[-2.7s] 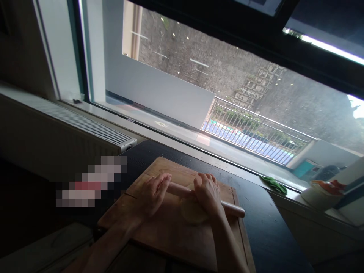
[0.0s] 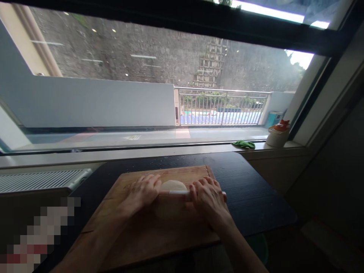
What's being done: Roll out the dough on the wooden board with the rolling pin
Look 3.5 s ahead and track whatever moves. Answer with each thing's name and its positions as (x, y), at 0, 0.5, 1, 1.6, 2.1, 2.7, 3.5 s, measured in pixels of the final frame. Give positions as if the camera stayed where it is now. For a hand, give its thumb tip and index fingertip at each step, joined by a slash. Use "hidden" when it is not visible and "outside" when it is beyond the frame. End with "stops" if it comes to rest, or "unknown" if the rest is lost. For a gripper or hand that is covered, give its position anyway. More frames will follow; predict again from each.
wooden rolling pin: (179, 195) (178, 202) (186, 193) (187, 199) (185, 200) (190, 193) (182, 209)
left hand: (158, 182)/(159, 178) (156, 188)/(160, 182) (175, 163)/(173, 169) (174, 173)/(174, 168) (172, 175)/(174, 174) (185, 164)/(181, 165) (184, 172)/(180, 170)
right hand: (193, 186)/(195, 192) (190, 204)/(190, 199) (200, 201)/(197, 191) (203, 209)/(199, 198) (197, 224)/(194, 202) (201, 204)/(201, 196) (195, 235)/(193, 216)

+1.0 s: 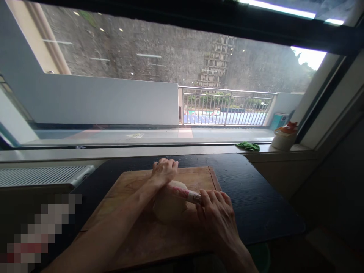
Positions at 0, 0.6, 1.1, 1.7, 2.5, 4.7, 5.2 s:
wooden rolling pin: (188, 195) (188, 201) (187, 202) (192, 195) (183, 211) (168, 225) (176, 221)
left hand: (177, 163)/(175, 169) (176, 174)/(176, 168) (174, 175)/(175, 174) (187, 164)/(183, 166) (186, 173)/(182, 170) (168, 183)/(167, 176) (177, 174)/(176, 175)
right hand: (202, 204)/(199, 193) (205, 213)/(201, 201) (198, 229)/(196, 205) (202, 208)/(202, 199) (196, 241)/(194, 220) unknown

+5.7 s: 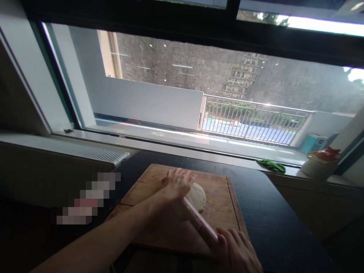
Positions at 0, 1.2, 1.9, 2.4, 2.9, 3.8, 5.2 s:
wooden rolling pin: (195, 217) (199, 209) (197, 202) (192, 212) (195, 206) (193, 206) (180, 200)
left hand: (194, 176)/(191, 175) (196, 177)/(194, 174) (196, 176)/(192, 175) (191, 192)/(189, 182) unknown
right hand: (222, 238)/(216, 233) (229, 216)/(225, 207) (231, 200)/(224, 198) (227, 223)/(222, 213) (228, 211)/(223, 203) (229, 205)/(223, 202) (198, 176)/(198, 176)

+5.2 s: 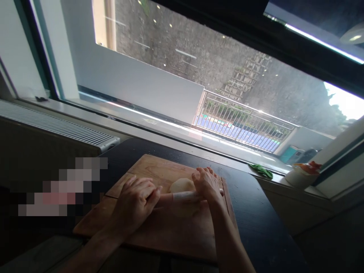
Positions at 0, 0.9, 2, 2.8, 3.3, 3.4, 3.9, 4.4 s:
left hand: (161, 192)/(158, 195) (156, 187)/(153, 194) (155, 190)/(154, 193) (154, 188)/(153, 193) (154, 189)/(152, 195) (153, 188)/(153, 194) (153, 189)/(152, 195) (151, 185)/(151, 191)
right hand: (196, 174)/(196, 174) (197, 175)/(196, 175) (200, 179)/(198, 177) (199, 175)/(197, 173) (200, 177)/(198, 177) (199, 173)/(197, 174) (201, 181)/(198, 182) (190, 166)/(190, 165)

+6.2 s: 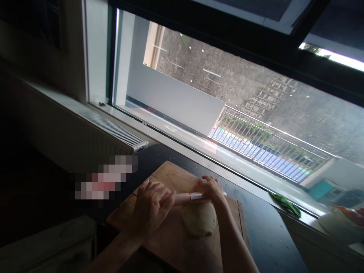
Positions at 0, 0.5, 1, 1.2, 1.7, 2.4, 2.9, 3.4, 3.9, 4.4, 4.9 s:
wooden rolling pin: (185, 199) (185, 202) (184, 204) (186, 206) (184, 197) (186, 206) (191, 216) (185, 206) (192, 216) (202, 196) (207, 199)
left hand: (173, 194)/(168, 201) (173, 194)/(168, 203) (173, 195)/(170, 202) (173, 195)/(172, 201) (171, 191)/(169, 199) (173, 194)/(171, 201) (174, 195)/(171, 202) (172, 194)/(170, 201) (179, 197)/(175, 201) (208, 180)/(201, 179) unknown
right hand: (202, 180)/(202, 179) (208, 186)/(205, 188) unknown

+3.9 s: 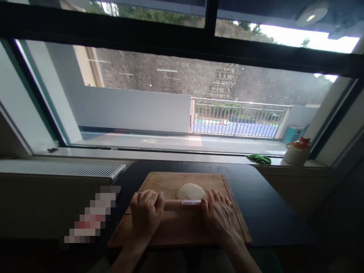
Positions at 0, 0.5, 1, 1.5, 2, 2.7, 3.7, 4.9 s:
wooden rolling pin: (181, 205) (189, 186) (191, 187) (188, 184) (191, 187) (190, 190) (188, 198) (195, 197)
left hand: (164, 197)/(163, 202) (189, 172)/(185, 173) unknown
right hand: (204, 200)/(206, 192) (207, 177)/(208, 181) (206, 186)/(206, 189) (206, 175)/(209, 178) (207, 181)/(209, 183) (207, 187)/(208, 188) (199, 217)/(195, 200) (205, 204)/(203, 196)

